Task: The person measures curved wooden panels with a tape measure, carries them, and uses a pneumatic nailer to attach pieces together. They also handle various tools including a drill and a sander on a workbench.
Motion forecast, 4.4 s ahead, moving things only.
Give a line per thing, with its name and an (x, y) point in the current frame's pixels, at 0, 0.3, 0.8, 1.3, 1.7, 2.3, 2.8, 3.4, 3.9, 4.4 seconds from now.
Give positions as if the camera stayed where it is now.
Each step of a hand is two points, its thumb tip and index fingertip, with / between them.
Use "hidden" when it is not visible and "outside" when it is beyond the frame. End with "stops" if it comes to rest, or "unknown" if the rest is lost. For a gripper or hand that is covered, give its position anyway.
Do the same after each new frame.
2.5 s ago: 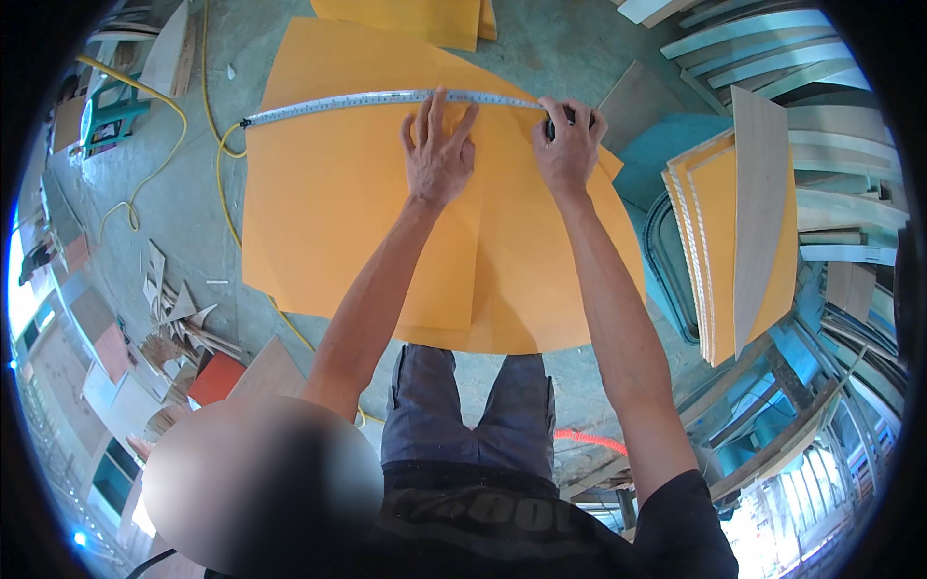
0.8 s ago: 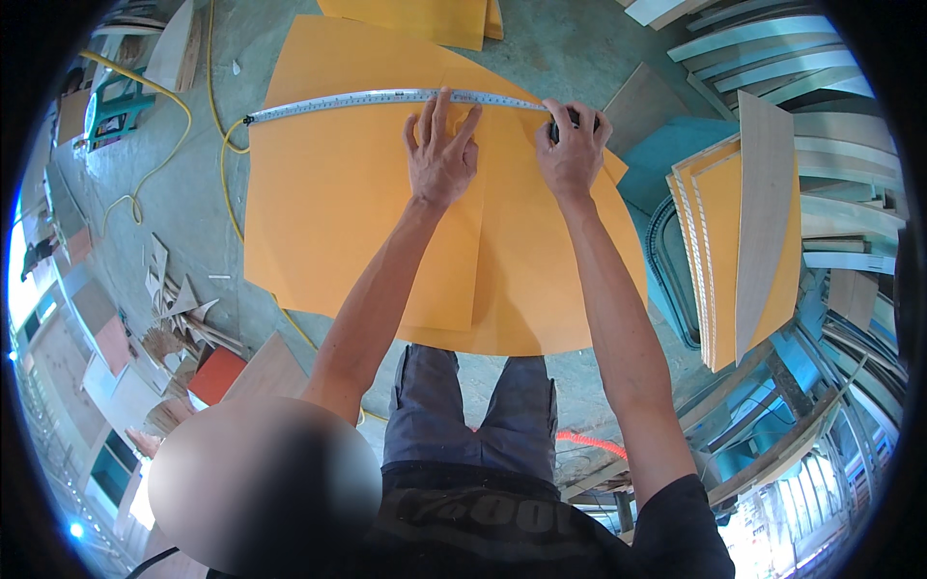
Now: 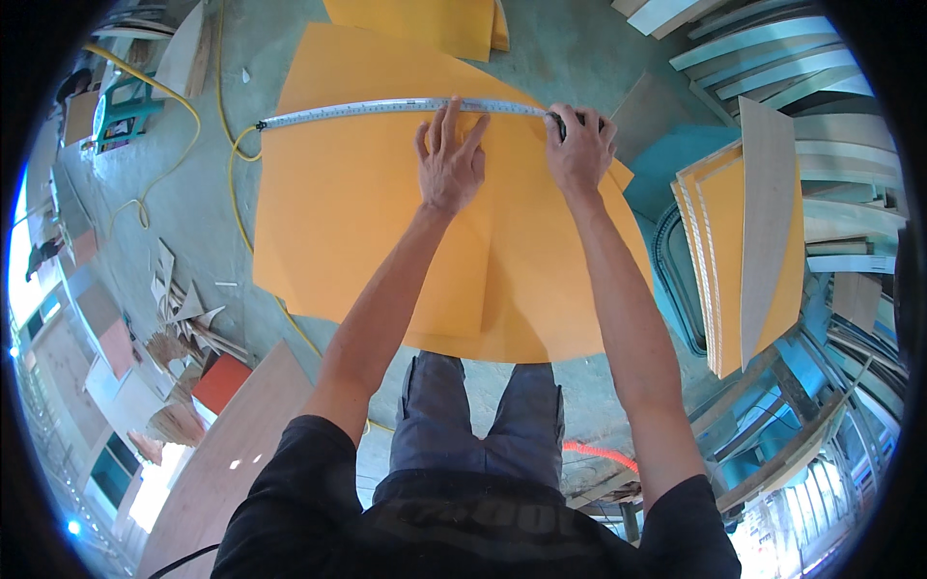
black tape measure: (559, 126) (582, 181) (498, 350) (462, 304) (480, 357) stops
left hand: (473, 146)/(487, 115) (450, 195)/(449, 160) (404, 218)/(395, 185) (405, 207)/(394, 174) (406, 200)/(395, 169) stops
right hand: (551, 119)/(557, 112) (568, 171)/(570, 175) (502, 331)/(495, 337) (474, 285)/(472, 283) (478, 351)/(477, 349) stops

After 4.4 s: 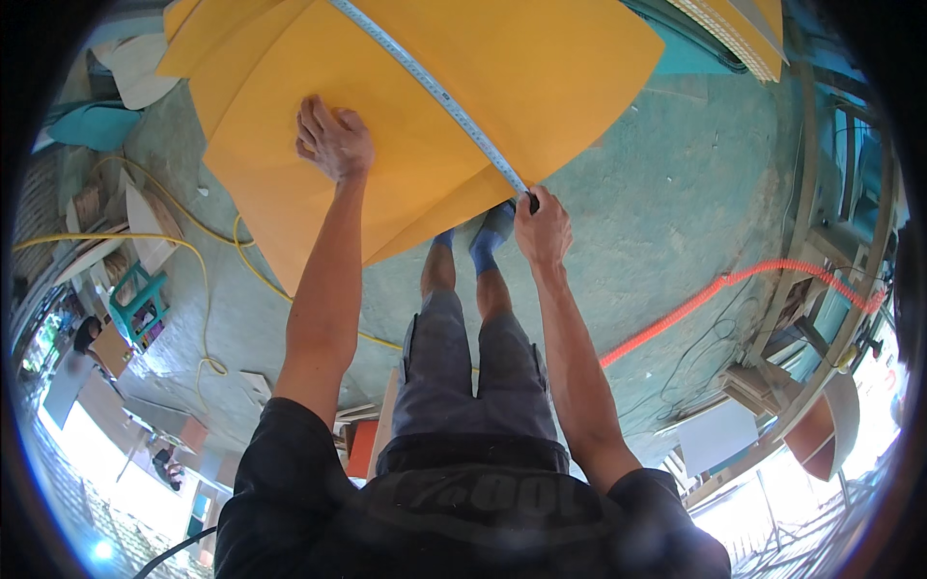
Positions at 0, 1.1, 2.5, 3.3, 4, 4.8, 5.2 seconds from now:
right hand: (527, 197)/(530, 192) (506, 181)/(525, 193) stops

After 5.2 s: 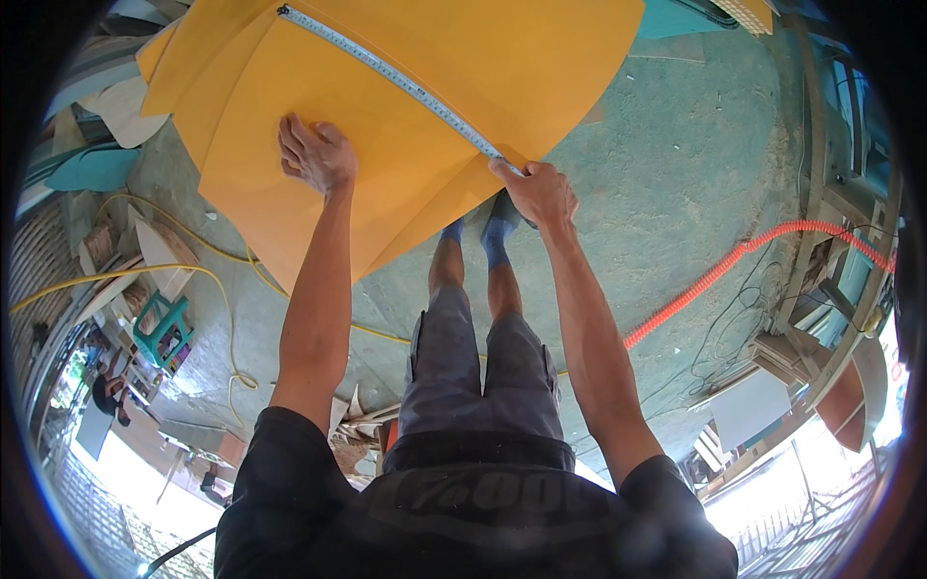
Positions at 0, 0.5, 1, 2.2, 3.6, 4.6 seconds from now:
black tape measure: (527, 178) (528, 178) (526, 179) (528, 177) (531, 175) outside
right hand: (497, 167)/(520, 184) (496, 167)/(520, 185) (497, 167)/(521, 185) (496, 166)/(521, 186) (506, 160)/(524, 177) (325, 12)/(338, 8)

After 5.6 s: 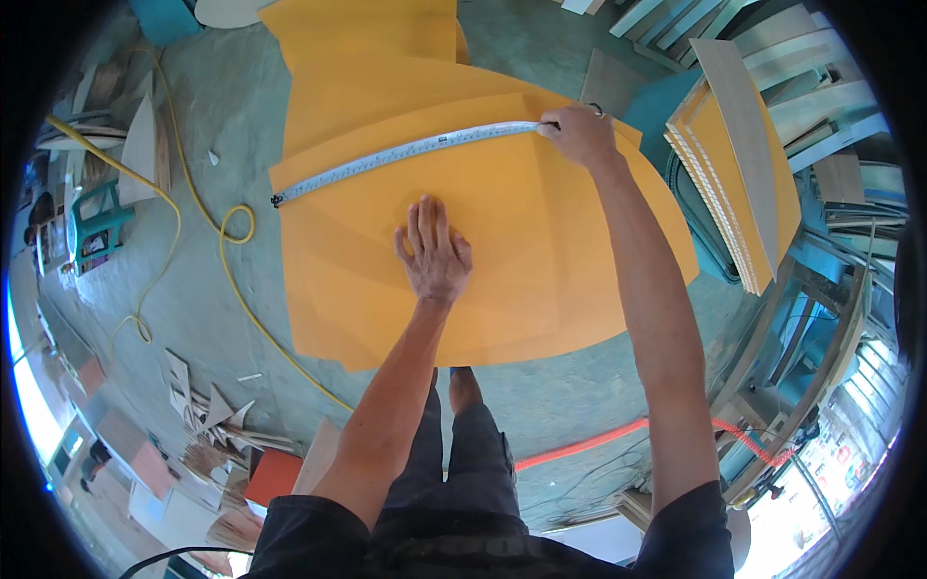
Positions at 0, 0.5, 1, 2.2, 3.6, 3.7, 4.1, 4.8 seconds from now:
black tape measure: (568, 127) (570, 133) (553, 385) (502, 493) (547, 524) (550, 526) (590, 515) (615, 522)
left hand: (456, 237)/(437, 204) (453, 236)/(434, 203) (449, 228)/(430, 196) (427, 324)/(417, 316) (645, 422)/(642, 407) (661, 426)/(659, 412) (674, 417)/(673, 404) (712, 449)/(710, 440)
right hand: (545, 128)/(546, 129) (546, 141)/(545, 144) (553, 360)/(541, 361) (509, 475)/(497, 468) (536, 518)/(530, 508) (546, 518)/(543, 508) (586, 508)/(588, 501) (607, 520)/(609, 515)

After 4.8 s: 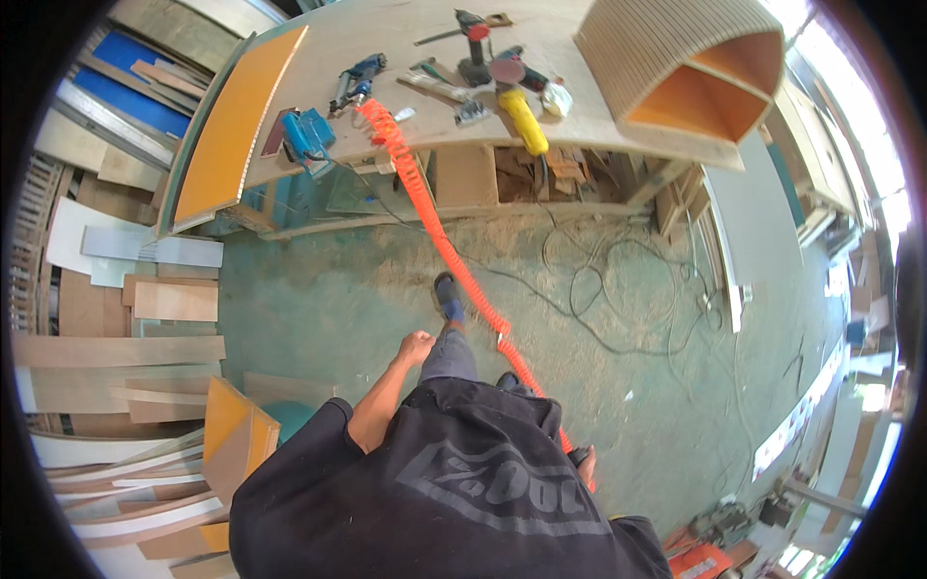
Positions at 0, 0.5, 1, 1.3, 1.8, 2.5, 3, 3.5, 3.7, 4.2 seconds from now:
black tape measure: (579, 459) (570, 303) (587, 134) (589, 120) (587, 110) stops
crumpled white bag: (556, 100) (556, 100) (556, 100) (556, 100) (556, 100) (589, 87) (583, 91) (569, 71) stops
orange coiled air hose: (485, 311) (485, 311) (485, 311) (485, 311) (415, 165) (416, 160) (401, 167) (408, 172) stops
small yellow and black box: hidden (387, 136) (387, 136) hidden hidden hidden (388, 133) (404, 114) (409, 113) (410, 119)
left hand: (435, 338)/(430, 340) (387, 270)/(387, 273) (385, 155)/(383, 156) (411, 127)/(405, 108) (406, 143)/(400, 125) (405, 140)/(389, 118) (387, 147)/(381, 129) (404, 122)/(396, 115) (410, 120)/(395, 107) (420, 139)/(401, 114)
right hand: (596, 444)/(583, 448) (590, 289)/(575, 295) (580, 133)/(600, 138) (580, 129)/(601, 122) (581, 121)/(597, 112) (591, 87)/(589, 89) (588, 101)/(596, 94) (488, 91)/(489, 81) (450, 101)/(457, 83) (444, 95)/(450, 98)

